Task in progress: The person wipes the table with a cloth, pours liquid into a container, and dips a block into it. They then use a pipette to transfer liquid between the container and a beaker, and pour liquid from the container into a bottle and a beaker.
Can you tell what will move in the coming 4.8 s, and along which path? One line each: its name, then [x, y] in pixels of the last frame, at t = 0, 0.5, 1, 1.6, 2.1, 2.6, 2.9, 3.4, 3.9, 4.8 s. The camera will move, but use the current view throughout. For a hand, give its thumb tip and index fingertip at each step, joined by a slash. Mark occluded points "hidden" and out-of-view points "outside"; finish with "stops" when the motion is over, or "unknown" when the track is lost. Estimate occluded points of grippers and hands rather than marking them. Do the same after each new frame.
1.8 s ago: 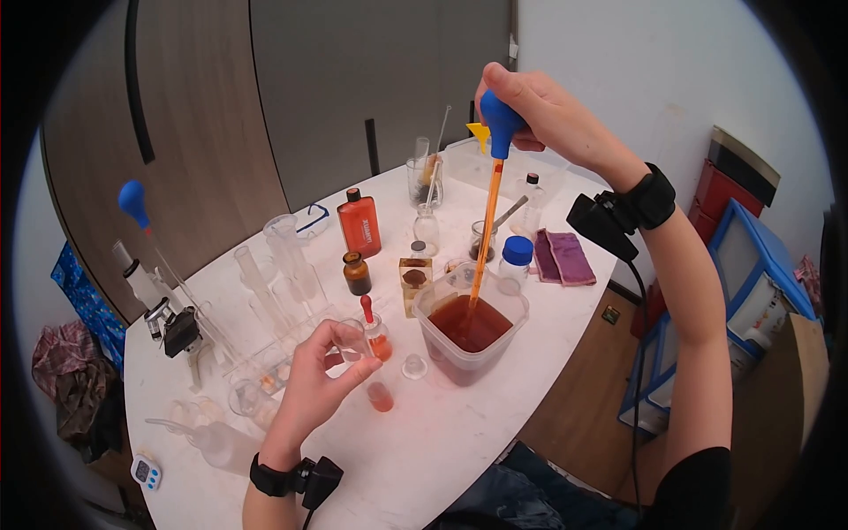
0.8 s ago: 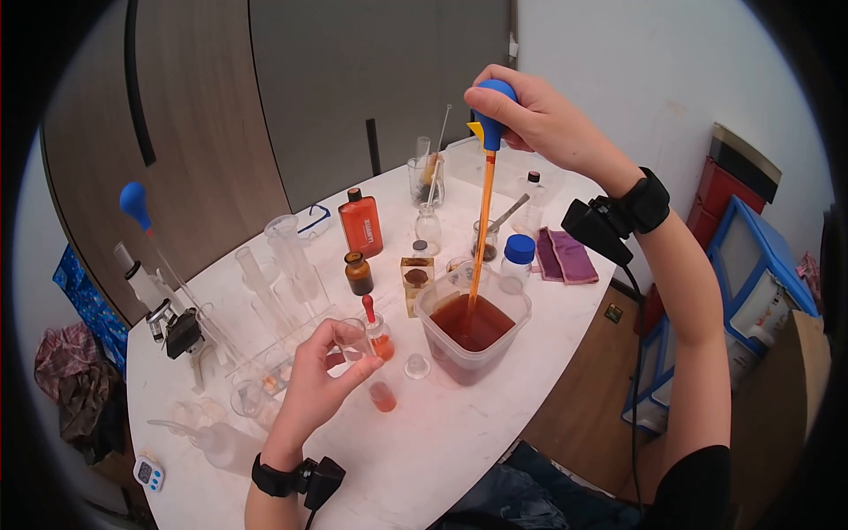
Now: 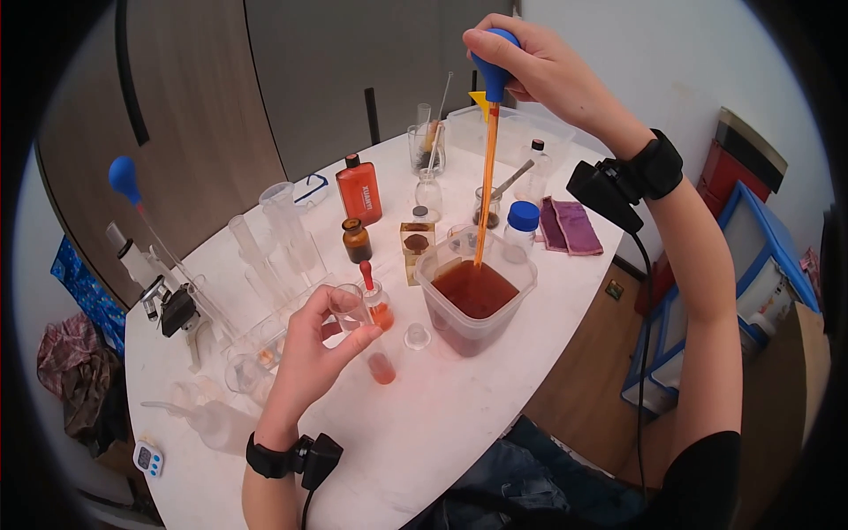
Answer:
glass pipette with blue bulb: [490, 148] [496, 153] [500, 156] [487, 146] [512, 124] [517, 74] [491, 75] [400, 120] [288, 183] [317, 198]
large glass test tube with orange liquid: [366, 338] [366, 337] [366, 337] [367, 337] [370, 334] [391, 319] [401, 315] [379, 324] [355, 335] [355, 322]
right hand: [472, 43]/[477, 56] [465, 41]/[482, 72] [470, 51]/[486, 72] [459, 9]/[484, 36] outside/[523, 7] unknown

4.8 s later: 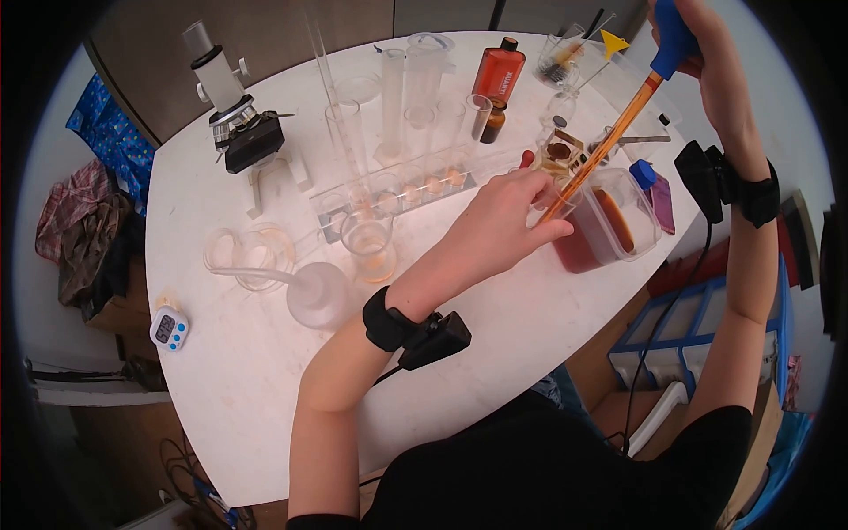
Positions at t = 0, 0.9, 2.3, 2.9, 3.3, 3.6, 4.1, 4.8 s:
glass pipette with blue bulb: [629, 114] [627, 110] [641, 106] [643, 106] [645, 106] [645, 106] [645, 106] [658, 93]
right hand: outside/[669, 39] outside/[670, 53] outside/[685, 40] stops

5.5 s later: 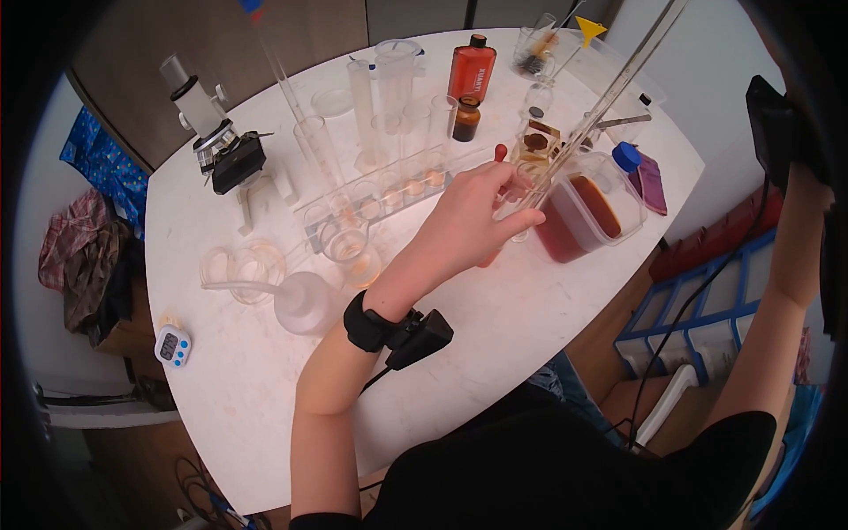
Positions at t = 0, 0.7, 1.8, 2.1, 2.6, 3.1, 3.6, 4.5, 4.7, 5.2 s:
glass pipette with blue bulb: [636, 61] [723, 126] [666, 157] [675, 156] [676, 161] [675, 162] [674, 162] [684, 157] [698, 130] [706, 121]
large glass test tube with orange liquid: [510, 212] [503, 219] [367, 134] [355, 135] [362, 140] [367, 174] [360, 170] stops
left hand: [542, 218]/[520, 192] [540, 219]/[527, 188] [389, 119]/[363, 101] [370, 121]/[348, 95] [365, 128]/[352, 95] [347, 158]/[345, 127] [386, 149]/[371, 105] [444, 302]/[450, 252] [498, 331]/[506, 297] [545, 345]/[560, 313]

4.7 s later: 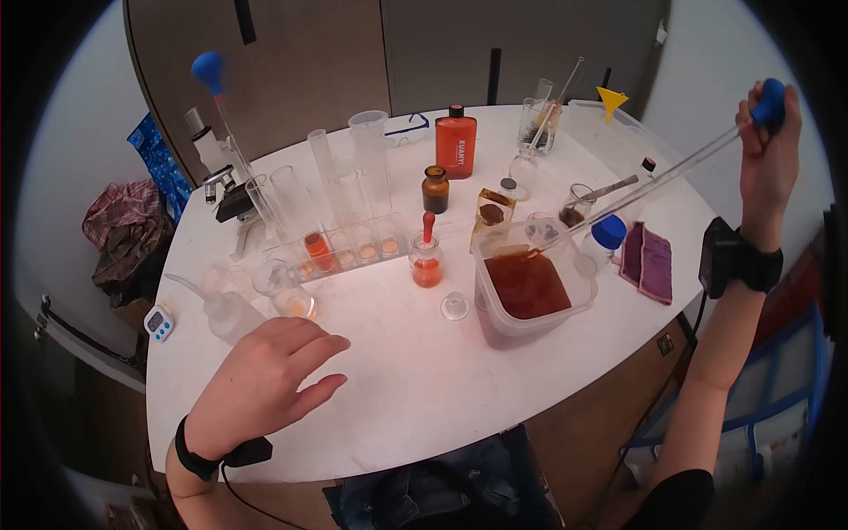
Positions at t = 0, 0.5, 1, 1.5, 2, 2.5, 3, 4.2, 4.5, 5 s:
glass pipette with blue bulb: [676, 171] [638, 130] [633, 119] [644, 41] [270, 37] [223, 124] [244, 142] [244, 135] stops
left hand: [333, 382]/[339, 349] [350, 406]/[357, 373] [311, 393]/[308, 354] [310, 404]/[312, 363] [297, 453]/[300, 411] [290, 449]/[291, 411] [289, 440]/[285, 405] [328, 424]/[337, 384] [380, 423]/[388, 389] [275, 367]/[222, 325]

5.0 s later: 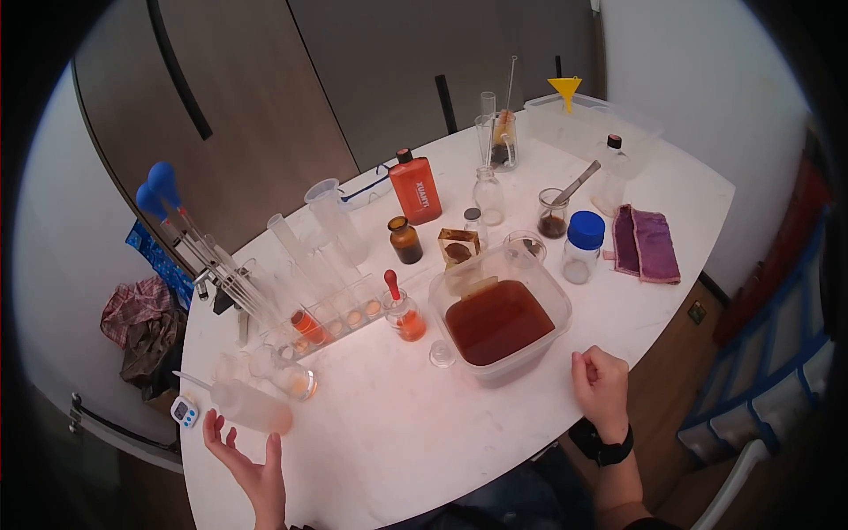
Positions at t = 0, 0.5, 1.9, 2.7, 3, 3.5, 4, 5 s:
translucent plastic wash bottle: [249, 405] [250, 403] [318, 404] stops
left hand: [281, 440]/[225, 410] [261, 408]/[225, 387] [344, 431]/[312, 385] [349, 435]/[322, 387] stops
right hand: [575, 356]/[583, 371] [576, 357]/[585, 371] [566, 364]/[578, 367] [547, 384]/[555, 334] [539, 389]/[547, 329] [535, 382]/[538, 337] [552, 360]/[558, 319] [563, 353]/[562, 335]

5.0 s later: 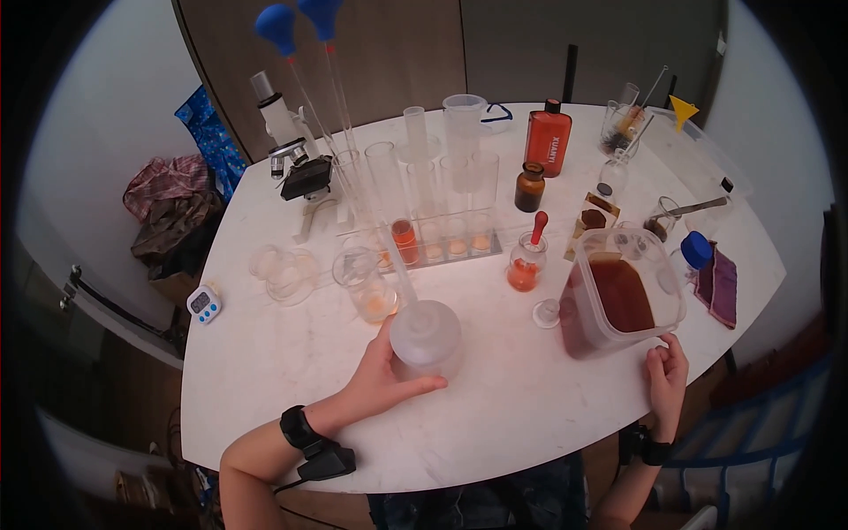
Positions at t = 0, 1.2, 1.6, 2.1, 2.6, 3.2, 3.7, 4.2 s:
translucent plastic wash bottle: [427, 339] [268, 320] stops
small glass beaker with pale liquid: [367, 285] [367, 285] [372, 289] [400, 301] [448, 295] stops
left hand: [444, 385]/[425, 317] [267, 364]/[217, 337] [387, 305]/[337, 268] [409, 307]/[398, 272] [439, 318]/[439, 269] [506, 166]/[493, 157] [472, 101]/[459, 92] [478, 110]/[457, 77]
right hand: [650, 350]/[652, 333] [641, 358]/[639, 343] [640, 359]/[639, 345] [640, 363]/[638, 350] [638, 364]/[636, 351] [639, 362]/[634, 353] [644, 359]/[638, 348] [646, 358]/[642, 345]

